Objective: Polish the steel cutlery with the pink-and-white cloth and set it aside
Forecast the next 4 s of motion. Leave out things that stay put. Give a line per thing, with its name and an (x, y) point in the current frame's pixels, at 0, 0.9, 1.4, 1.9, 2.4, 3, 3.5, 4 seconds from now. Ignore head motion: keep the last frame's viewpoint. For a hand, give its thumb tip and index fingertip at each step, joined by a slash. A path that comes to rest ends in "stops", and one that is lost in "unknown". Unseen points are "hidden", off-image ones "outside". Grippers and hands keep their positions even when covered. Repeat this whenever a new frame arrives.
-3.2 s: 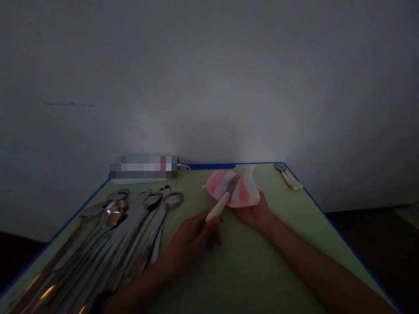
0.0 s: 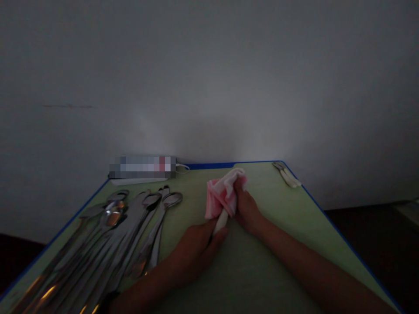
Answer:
small steel fork with white handle: (224, 215) (219, 219) (218, 223) (219, 225) (219, 226) (223, 212) (212, 207) (217, 204)
pink-and-white striped cloth: (224, 192) (220, 200) (219, 203) (218, 203) (219, 205) (224, 191) (222, 188) (223, 187)
left hand: (227, 232)/(225, 238) (221, 227)/(219, 245) (222, 224)/(218, 254) (224, 226)/(218, 257) (225, 229)/(219, 261) (221, 223)/(221, 242) (212, 214)/(215, 227) (216, 217)/(220, 228)
right hand: (233, 183)/(225, 195) (227, 189)/(221, 190) (221, 203)/(218, 198) (224, 194)/(218, 196) (222, 199)/(218, 198) (243, 175)/(223, 181) (230, 186)/(224, 182) (247, 176)/(225, 179)

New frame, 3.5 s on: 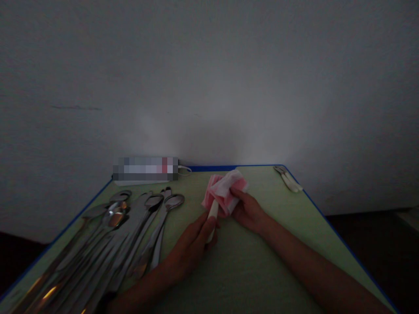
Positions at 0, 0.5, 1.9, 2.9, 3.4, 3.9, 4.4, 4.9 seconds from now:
small steel fork with white handle: (214, 209) (218, 207) (220, 209) (222, 210) (209, 204) (207, 201) (204, 200) (216, 208)
left hand: (214, 217)/(217, 230) (218, 220)/(221, 231) (219, 222)/(223, 237) (217, 222)/(220, 238) (209, 214)/(213, 228) (208, 213)/(212, 227) (204, 210)/(208, 224) (216, 220)/(216, 235)
right hand: (232, 189)/(226, 185) (248, 179)/(227, 181) (244, 181)/(231, 181) (247, 178)/(229, 183) (235, 188)/(230, 180) stops

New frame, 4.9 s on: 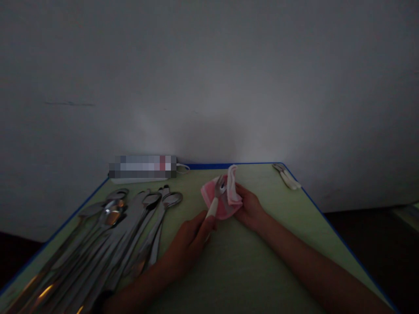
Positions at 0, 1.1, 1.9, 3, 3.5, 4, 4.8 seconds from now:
small steel fork with white handle: (214, 206) (220, 212) (219, 215) (217, 212) (215, 209) (215, 207) (220, 214)
pink-and-white striped cloth: (223, 193) hidden (223, 193) (225, 186) (224, 183) (226, 186) (224, 189)
left hand: (214, 218)/(214, 232) (219, 224)/(219, 236) (220, 226)/(219, 238) (220, 226)/(220, 239) (217, 223)/(214, 239) (218, 223)/(217, 237) (221, 229)/(225, 233)

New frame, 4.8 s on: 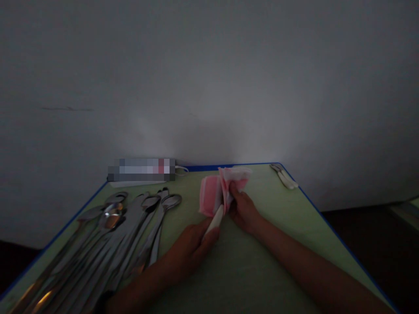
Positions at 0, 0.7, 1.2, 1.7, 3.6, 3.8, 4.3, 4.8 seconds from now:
pink-and-white striped cloth: (222, 190) (225, 186) (223, 188) (223, 186) (224, 207) (220, 208) (219, 195) (224, 201)
left hand: (220, 229)/(224, 234) (218, 227)/(214, 245) (220, 230)/(221, 244) (217, 226)/(220, 236) (219, 231)/(216, 241) (221, 232)/(220, 240) (222, 236)/(215, 248) (221, 235)/(217, 245)
right hand: (232, 184)/(226, 192) (231, 185)/(230, 188) (229, 186)/(228, 190) (234, 190)/(228, 185) (237, 189)/(231, 198) (229, 193)/(226, 197) (234, 183)/(228, 183) (231, 192)/(223, 194)

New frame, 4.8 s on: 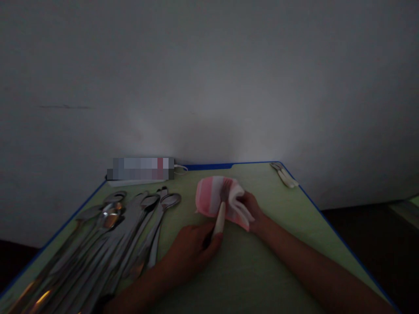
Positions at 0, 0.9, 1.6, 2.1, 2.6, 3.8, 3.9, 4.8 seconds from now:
small steel fork with white handle: (222, 211) (220, 215) (217, 213) (215, 209) (217, 213) (212, 209) (212, 209) (214, 206)
pink-and-white striped cloth: (224, 200) (220, 194) (219, 194) (220, 190) (219, 193) (215, 199) (216, 199) (219, 184)
left hand: (221, 235)/(217, 244) (219, 229)/(215, 246) (215, 223)/(214, 245) (213, 217)/(212, 238) (216, 222)/(213, 245) (216, 213)/(206, 243) unknown
right hand: (231, 191)/(222, 193) (225, 190)/(221, 191) (225, 190)/(221, 192) (234, 182)/(225, 182) (224, 191)/(221, 190) (229, 184)/(220, 187) (224, 192)/(218, 190) (224, 181)/(219, 195)

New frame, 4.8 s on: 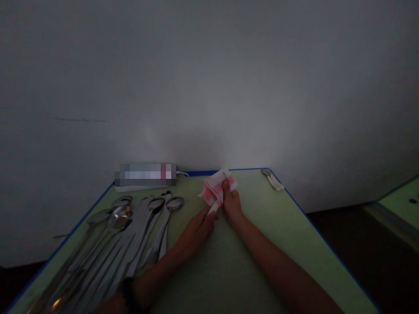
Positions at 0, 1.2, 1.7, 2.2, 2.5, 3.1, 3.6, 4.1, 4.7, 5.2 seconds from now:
small steel fork with white handle: (215, 205) (210, 199) (213, 201) (216, 200) (219, 208) (222, 198) (227, 217) (225, 215) (225, 216) (222, 209)
pink-and-white striped cloth: (218, 188) (221, 181) (215, 182) (218, 189) (215, 192) (218, 194) (235, 228) (237, 224) (233, 228) (247, 217)
left hand: (214, 212)/(218, 219) (209, 209)/(214, 215) (216, 214)/(218, 221) (217, 216)/(214, 231) (220, 222)/(219, 234) (214, 215)/(206, 232) (213, 217)/(212, 230) (213, 212)/(218, 223) (214, 212)/(217, 228) (206, 207)/(205, 229)
right hand: (223, 184)/(218, 196) (231, 178)/(221, 178) (223, 184)/(221, 184) (225, 183)/(218, 184) (222, 183)/(218, 189) (224, 182)/(218, 190) (224, 219)/(226, 222) (229, 219)/(234, 222) (221, 222)/(226, 223) (238, 212)/(240, 213)

